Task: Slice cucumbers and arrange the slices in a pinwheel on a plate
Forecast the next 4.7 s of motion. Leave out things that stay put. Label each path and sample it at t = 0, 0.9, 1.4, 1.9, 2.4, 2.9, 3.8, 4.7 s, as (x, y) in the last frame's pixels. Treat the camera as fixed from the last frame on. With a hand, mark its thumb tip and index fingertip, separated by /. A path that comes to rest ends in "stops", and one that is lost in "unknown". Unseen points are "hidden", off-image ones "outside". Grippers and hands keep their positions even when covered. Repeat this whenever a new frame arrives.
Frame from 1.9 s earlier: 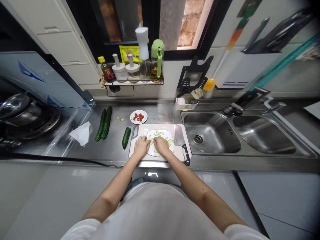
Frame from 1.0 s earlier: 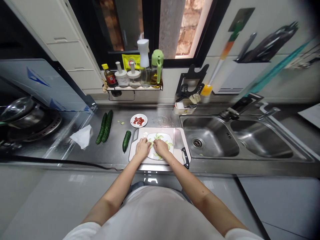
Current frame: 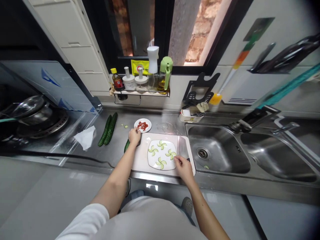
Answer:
small red chili piece: hidden hidden hidden (139, 127) (149, 130) (158, 133) (156, 136) (161, 144)
left hand: (138, 131)/(139, 129) (142, 129)/(142, 128) (140, 128)/(140, 128) (140, 126)/(141, 125) (151, 130)/(150, 129) (159, 135)/(157, 134) (156, 138)/(155, 136) (160, 143)/(161, 142)
right hand: (176, 158)/(173, 159) (172, 154)/(171, 156) (172, 154)/(170, 156) (173, 154)/(171, 156) (167, 145)/(165, 145) (161, 137)/(159, 136) (165, 139)/(163, 139) (163, 144)/(162, 145)

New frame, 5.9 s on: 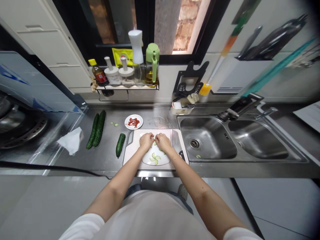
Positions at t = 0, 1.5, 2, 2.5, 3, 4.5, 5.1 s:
left hand: (153, 139)/(154, 137) (151, 138)/(152, 137) (138, 133)/(138, 132) (131, 127)/(132, 127) (135, 125)/(135, 126) (153, 140)/(152, 141) (154, 143)/(153, 142)
right hand: (156, 139)/(156, 139) (159, 138)/(157, 138) (163, 145)/(161, 145) (165, 154)/(163, 155) (169, 156)/(167, 158) (154, 142)/(153, 143) (167, 146)/(166, 147)

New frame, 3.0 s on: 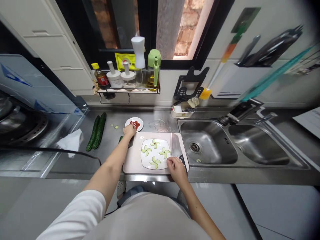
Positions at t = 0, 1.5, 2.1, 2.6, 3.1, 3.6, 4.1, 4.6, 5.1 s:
small red chili piece: hidden (152, 144) (155, 145) (162, 150) (164, 152) hidden hidden hidden (164, 152)
left hand: (135, 128)/(135, 129) (154, 144)/(152, 145) (154, 147)/(154, 146) (160, 150)/(161, 149) (162, 150)/(162, 150) (161, 150)/(162, 149) (153, 145)/(152, 145) (139, 136)/(139, 136) (133, 130)/(133, 130)
right hand: (169, 160)/(167, 162) (155, 146)/(154, 147) (167, 149)/(166, 151) (165, 150)/(165, 152) (165, 151)/(165, 152) (167, 151)/(166, 151) (164, 149)/(164, 149) (164, 150)/(163, 151) (167, 153)/(166, 154)

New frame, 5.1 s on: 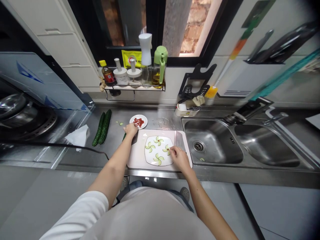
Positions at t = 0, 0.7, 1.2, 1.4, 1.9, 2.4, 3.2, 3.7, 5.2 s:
small red chili piece: hidden hidden (144, 125) (147, 127) (159, 145) (160, 154) (160, 155) hidden (159, 157)
left hand: (137, 127)/(137, 127) (138, 124)/(138, 126) (145, 124)/(144, 125) (148, 125)/(147, 126) (160, 147)/(158, 145) (158, 155)/(159, 153) (157, 155)/(160, 153) (154, 154)/(155, 153) (157, 157)/(157, 156)
right hand: (171, 150)/(170, 151) (174, 152)/(172, 154) (170, 150)/(169, 151) (169, 149)/(168, 150) (164, 150)/(162, 149) (162, 155)/(159, 156) stops

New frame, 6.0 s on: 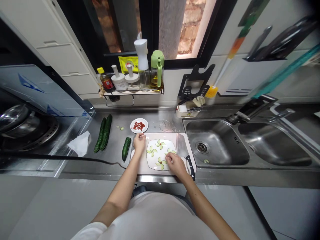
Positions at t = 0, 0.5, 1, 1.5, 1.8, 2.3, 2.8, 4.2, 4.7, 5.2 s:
small red chili piece: hidden hidden hidden hidden (139, 126) (147, 133) (153, 138) (146, 144) (150, 150) (152, 150)
left hand: (144, 136)/(143, 134) (136, 127)/(137, 126) (138, 125)/(137, 126) (138, 126)/(137, 126) (141, 125)/(139, 125) (148, 133)/(146, 131) (153, 139)/(152, 136) (146, 146)/(147, 144) (149, 149)/(149, 146) (150, 150)/(149, 146)
right hand: (168, 157)/(167, 159) (170, 157)/(169, 159) (173, 157)/(171, 160) (173, 157)/(171, 160) (170, 156)/(169, 159) (165, 152)/(164, 153) (158, 141)/(158, 142) (155, 150)/(154, 151) stops

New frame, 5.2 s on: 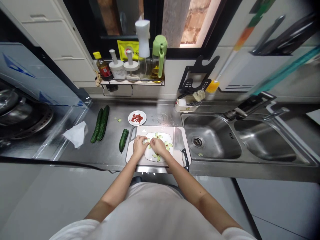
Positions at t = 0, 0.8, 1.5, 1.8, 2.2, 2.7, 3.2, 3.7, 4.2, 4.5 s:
white square plate with cucumber pinwheels: (158, 147) (158, 147) (158, 147) (158, 147) (158, 147) (158, 147) (159, 148) (159, 139) (159, 139) (166, 145)
small red chili piece: (158, 137) (158, 137) (158, 137) (158, 137) (158, 137) (158, 137) (158, 138) (158, 128) (158, 127) (165, 133)
small red chili piece: (168, 145) (168, 145) (168, 145) (168, 145) (168, 145) (168, 145) (168, 146) (169, 137) (170, 137) (177, 144)
small red chili piece: (158, 155) (158, 155) (158, 155) (158, 155) (158, 155) (158, 155) (158, 156) (158, 148) (158, 148) (166, 154)
small red chili piece: (149, 143) (150, 143) (150, 143) (150, 143) (150, 143) (150, 143) (150, 144) (148, 134) (147, 134) (155, 140)
left hand: (147, 142)/(147, 139) (147, 142)/(148, 139) (147, 152)/(148, 149) (145, 156)/(146, 151) (145, 153)/(142, 148) (148, 154)/(145, 150) (149, 155)/(146, 150) (147, 148)/(144, 142) (146, 150)/(142, 142) (154, 154)/(152, 147)
right hand: (151, 142)/(151, 144) (154, 142)/(153, 142) (165, 150)/(164, 153) (169, 150)/(168, 153) (177, 154)/(177, 152) (170, 156)/(171, 153) unknown

